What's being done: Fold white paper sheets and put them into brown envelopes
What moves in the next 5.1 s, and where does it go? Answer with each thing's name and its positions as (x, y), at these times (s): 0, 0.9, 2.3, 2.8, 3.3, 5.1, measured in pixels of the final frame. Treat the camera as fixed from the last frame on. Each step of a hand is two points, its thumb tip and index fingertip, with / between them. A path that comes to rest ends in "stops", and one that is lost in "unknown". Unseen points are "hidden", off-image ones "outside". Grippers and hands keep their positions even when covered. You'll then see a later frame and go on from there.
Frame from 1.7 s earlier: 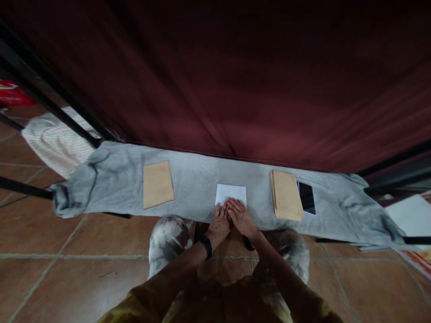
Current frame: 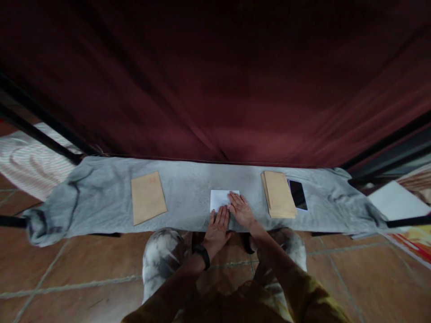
left hand: (233, 231)/(230, 212) (233, 223)/(230, 210) (227, 223)/(224, 207) (229, 226)/(226, 210) (228, 226)/(226, 210) (224, 201)/(225, 200)
right hand: (230, 207)/(228, 196) (238, 217)/(236, 205) (237, 217)/(236, 204) (242, 221)/(240, 209) (236, 225)/(234, 212) (235, 213)/(230, 206)

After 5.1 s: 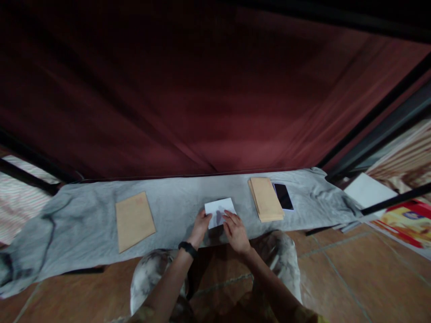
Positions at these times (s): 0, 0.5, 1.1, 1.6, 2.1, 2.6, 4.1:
left hand: (214, 213)/(215, 212) (207, 215)/(203, 204) (216, 239)/(216, 222) (215, 244)/(209, 226) (213, 223)/(210, 209) (211, 223)/(210, 209) (217, 249)/(213, 228)
right hand: (226, 224)/(220, 217) (220, 227)/(218, 217) (216, 231)/(213, 219) (227, 232)/(227, 218) (228, 232)/(228, 217) (213, 217)/(212, 208) (222, 216)/(224, 204)

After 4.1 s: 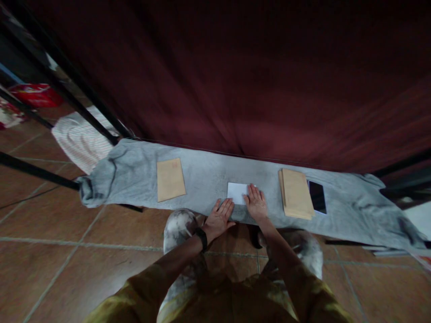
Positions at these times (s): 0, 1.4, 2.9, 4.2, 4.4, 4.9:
left hand: (235, 223)/(234, 205) (233, 201)/(235, 189) (237, 202)/(241, 194) (240, 201)/(245, 193) (239, 201)/(247, 197) (237, 201)/(247, 198)
right hand: (245, 197)/(249, 186) (245, 196)/(248, 186) (241, 193)/(239, 185) (250, 192)/(249, 183) stops

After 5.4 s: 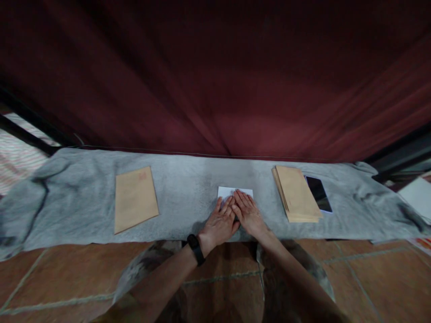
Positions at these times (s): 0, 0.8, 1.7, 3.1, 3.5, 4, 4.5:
folded white paper sheet: (236, 199) (241, 200) (247, 197) (231, 184) (227, 185) stops
left hand: (240, 224)/(238, 205) (231, 215)/(227, 198) (225, 208)/(222, 194) (239, 210)/(234, 191) (236, 207)/(235, 191) (238, 213)/(232, 193) (238, 213)/(230, 193)
right hand: (233, 208)/(233, 194) (246, 205)/(250, 192) (252, 197)/(251, 193) (248, 185)/(251, 176) (228, 195)/(227, 185) (239, 196)/(239, 183) (245, 196)/(248, 182)

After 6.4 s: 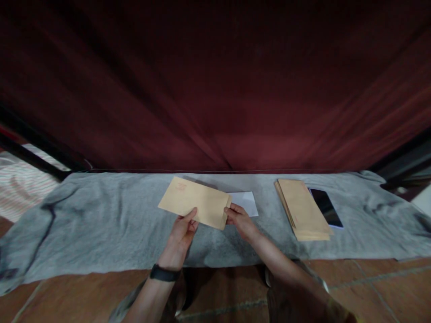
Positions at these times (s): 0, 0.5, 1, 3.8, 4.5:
brown envelope with red stamp box: (195, 202) (199, 203) (200, 223) (213, 224) (190, 220)
left hand: (197, 211)/(192, 205) (202, 216)/(200, 213) (220, 232)/(216, 203) (217, 237)/(228, 211) (199, 228)/(201, 198)

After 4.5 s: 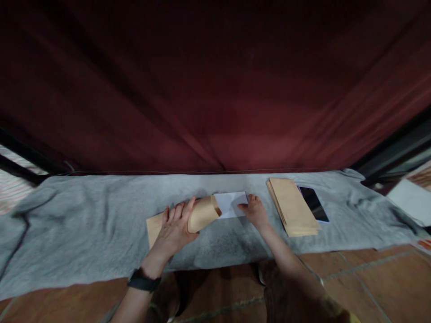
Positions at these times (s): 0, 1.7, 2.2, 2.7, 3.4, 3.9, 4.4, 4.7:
brown envelope with red stamp box: (183, 223) (179, 220) (184, 220) (192, 219) (194, 218) (195, 217) (215, 191) (211, 196)
left hand: (192, 230)/(194, 200) (190, 225)/(190, 197) (195, 227)/(197, 198) (200, 229)/(202, 199) (203, 227)/(205, 200) (203, 227)/(206, 200) (214, 213)/(207, 207) (229, 221)/(223, 217)
right hand: (240, 206)/(246, 200) (244, 200)/(244, 203) (240, 203)/(239, 208) (224, 208)/(224, 215) (221, 212)/(219, 213) unknown

